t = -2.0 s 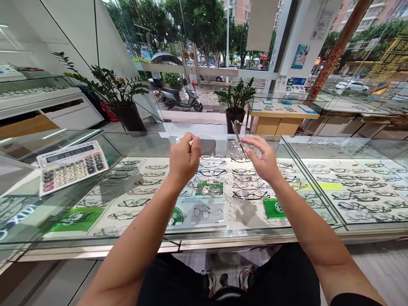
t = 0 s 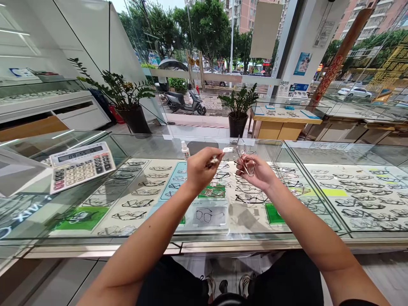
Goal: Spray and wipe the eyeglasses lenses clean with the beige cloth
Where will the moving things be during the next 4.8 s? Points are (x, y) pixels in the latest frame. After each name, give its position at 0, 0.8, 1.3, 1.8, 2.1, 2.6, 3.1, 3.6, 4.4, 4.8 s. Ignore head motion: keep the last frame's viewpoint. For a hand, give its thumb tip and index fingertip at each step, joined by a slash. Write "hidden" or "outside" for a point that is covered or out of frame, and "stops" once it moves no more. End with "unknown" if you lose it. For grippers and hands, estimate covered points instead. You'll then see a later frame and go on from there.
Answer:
thin metal-frame eyeglasses with tag: (243, 158) (250, 148) (245, 152) (238, 157) (236, 161) (239, 157) (258, 140) stops
beige cleaning cloth: (214, 161) (199, 164) (208, 158) (222, 169) (223, 168) (220, 164) (178, 164) (174, 168) (184, 169) (183, 172)
left hand: (222, 156)/(222, 156) (203, 143)/(200, 148) (219, 152)/(217, 157) (232, 167)/(238, 162) (230, 167)/(231, 164) (228, 163)/(227, 160) (166, 132)/(171, 140) (169, 143)/(173, 148) (196, 152)/(187, 148) (193, 151)/(190, 150)
right hand: (243, 155)/(247, 160) (254, 148)/(256, 151) (251, 150)/(252, 154) (248, 156)/(248, 159) (244, 160)/(244, 163) (251, 152)/(251, 154) (258, 144)/(259, 147) (258, 145)/(259, 147) stops

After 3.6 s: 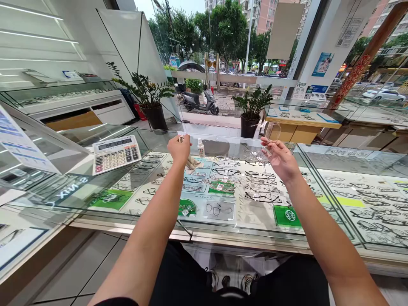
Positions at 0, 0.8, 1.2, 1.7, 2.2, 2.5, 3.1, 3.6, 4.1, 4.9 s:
thin metal-frame eyeglasses with tag: (270, 139) (269, 140) (268, 141) (255, 147) (246, 155) (251, 152) (256, 149) (258, 148) (258, 148) (263, 141)
beige cleaning cloth: (190, 162) (198, 163) (197, 166) (208, 172) (205, 168) (203, 167) (201, 164) (197, 157) (200, 150) (209, 151)
small white spray bottle: (201, 148) (201, 147) (200, 145) (215, 148) (228, 152) (235, 159) (195, 130) (198, 144) (203, 147) hidden
left hand: (187, 138)/(191, 144) (210, 149)/(202, 144) (207, 148)/(205, 146) (208, 126)/(217, 155) (238, 147)/(231, 156) (246, 162)/(238, 162) (202, 132)/(195, 129) (205, 142)/(200, 145) (211, 148)/(203, 150) (208, 120)/(204, 120)
right hand: (271, 144)/(272, 146) (269, 145)/(270, 147) (268, 146)/(271, 148) (257, 155)/(258, 157) (244, 162)/(244, 165) (252, 155)/(251, 160) (259, 151)/(259, 153) (259, 150)/(259, 153) (258, 150)/(258, 153) (265, 147)/(266, 150)

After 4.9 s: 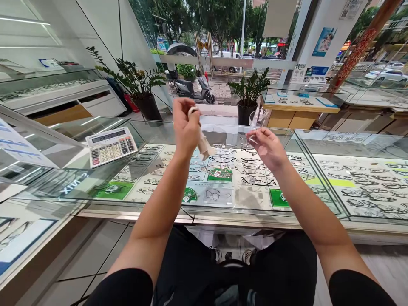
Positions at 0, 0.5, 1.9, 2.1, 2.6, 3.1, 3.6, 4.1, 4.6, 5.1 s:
thin metal-frame eyeglasses with tag: (255, 126) (251, 102) (270, 99) (271, 100) (262, 102) (259, 98) stops
beige cleaning cloth: (202, 139) (228, 118) (252, 119) (248, 117) (239, 124) (243, 124) (249, 128) (253, 124) (248, 123) (248, 120)
left hand: (198, 106)/(195, 107) (233, 72)/(241, 78) (259, 108)/(251, 95) (241, 81)/(241, 94) (249, 83)/(239, 102) (254, 92)/(249, 107) (265, 98)/(254, 109) (269, 110)/(266, 105) (265, 90)/(264, 97) (265, 99)/(262, 100)
right hand: (257, 132)/(258, 136) (267, 76)/(244, 91) (284, 72)/(276, 83) (282, 74)/(276, 82) (263, 84)/(266, 88) (257, 86)/(259, 92) (261, 83)/(262, 90) (271, 79)/(262, 85) (260, 87)/(254, 96) (264, 82)/(261, 90)

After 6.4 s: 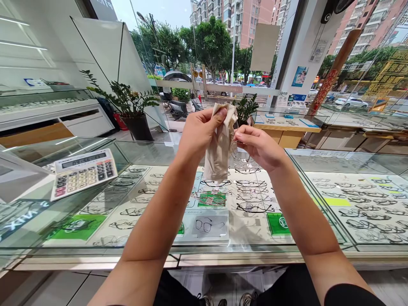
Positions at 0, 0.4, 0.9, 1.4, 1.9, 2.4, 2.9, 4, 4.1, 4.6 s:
thin metal-frame eyeglasses with tag: (237, 132) (241, 132) (240, 130) (238, 133) (253, 131) (250, 133) (252, 133) (246, 109) stops
beige cleaning cloth: (219, 143) (229, 143) (229, 142) (226, 146) (205, 145) (208, 142) (215, 132) (202, 126) (202, 126) (204, 128)
left hand: (229, 108)/(228, 121) (244, 126)/(237, 118) (238, 112)/(236, 116) (230, 101)/(233, 121) (217, 96)/(206, 117) (232, 114)/(216, 121) (250, 141)/(241, 104) (243, 122)/(213, 65) (246, 121)/(216, 63) (241, 123)/(217, 79)
right hand: (234, 135)/(239, 140) (240, 131)/(245, 135) (240, 129)/(242, 135) (233, 136)/(234, 139) (256, 120)/(258, 128) (256, 124)/(256, 132) (260, 132)/(263, 142) (255, 124)/(272, 95) (256, 123)/(272, 95) (255, 123)/(269, 99)

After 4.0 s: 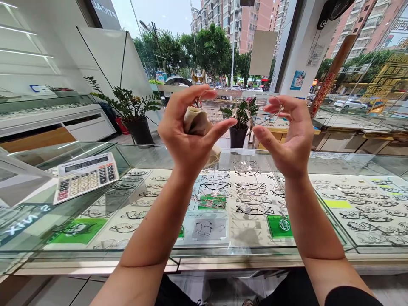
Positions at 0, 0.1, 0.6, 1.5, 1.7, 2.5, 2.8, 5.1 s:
beige cleaning cloth: (201, 130) (201, 130) (203, 133) (204, 133) (204, 133) (204, 133) (206, 135) (212, 135)
left hand: (240, 126)/(211, 75) (243, 125)/(214, 73) (238, 127)/(215, 87) (235, 126)/(216, 90) (236, 131)/(214, 86) (237, 121)/(213, 92) (231, 123)/(216, 98) (244, 127)/(221, 94)
right hand: (252, 128)/(267, 101) (252, 126)/(267, 100) (252, 127)/(265, 104) (252, 127)/(265, 100) (250, 129)/(265, 99) (255, 124)/(263, 101) (257, 122)/(269, 99) (283, 106)/(271, 105)

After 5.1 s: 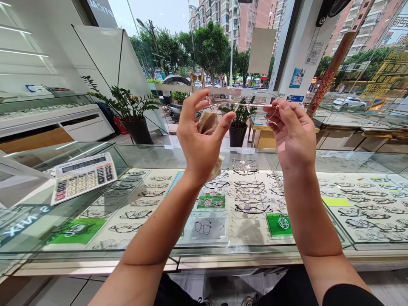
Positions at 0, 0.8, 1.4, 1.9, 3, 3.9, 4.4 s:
thin metal-frame eyeglasses with tag: (242, 108) (241, 109) (240, 105) (236, 109) (265, 108) (244, 146) (243, 171)
beige cleaning cloth: (209, 133) (210, 134) (208, 133) (213, 138) (227, 181) (165, 183) (173, 190)
left hand: (241, 126)/(217, 92) (238, 118)/(210, 91) (233, 122)/(203, 94) (238, 123)/(206, 100) (235, 112)/(241, 119) (186, 152)/(180, 154) (191, 170)/(183, 171)
right hand: (280, 104)/(268, 103) (269, 107)/(260, 108) (275, 105)/(264, 101) (244, 121)/(239, 125) (249, 123)/(248, 120) (246, 158)/(248, 157) (251, 176)/(250, 178)

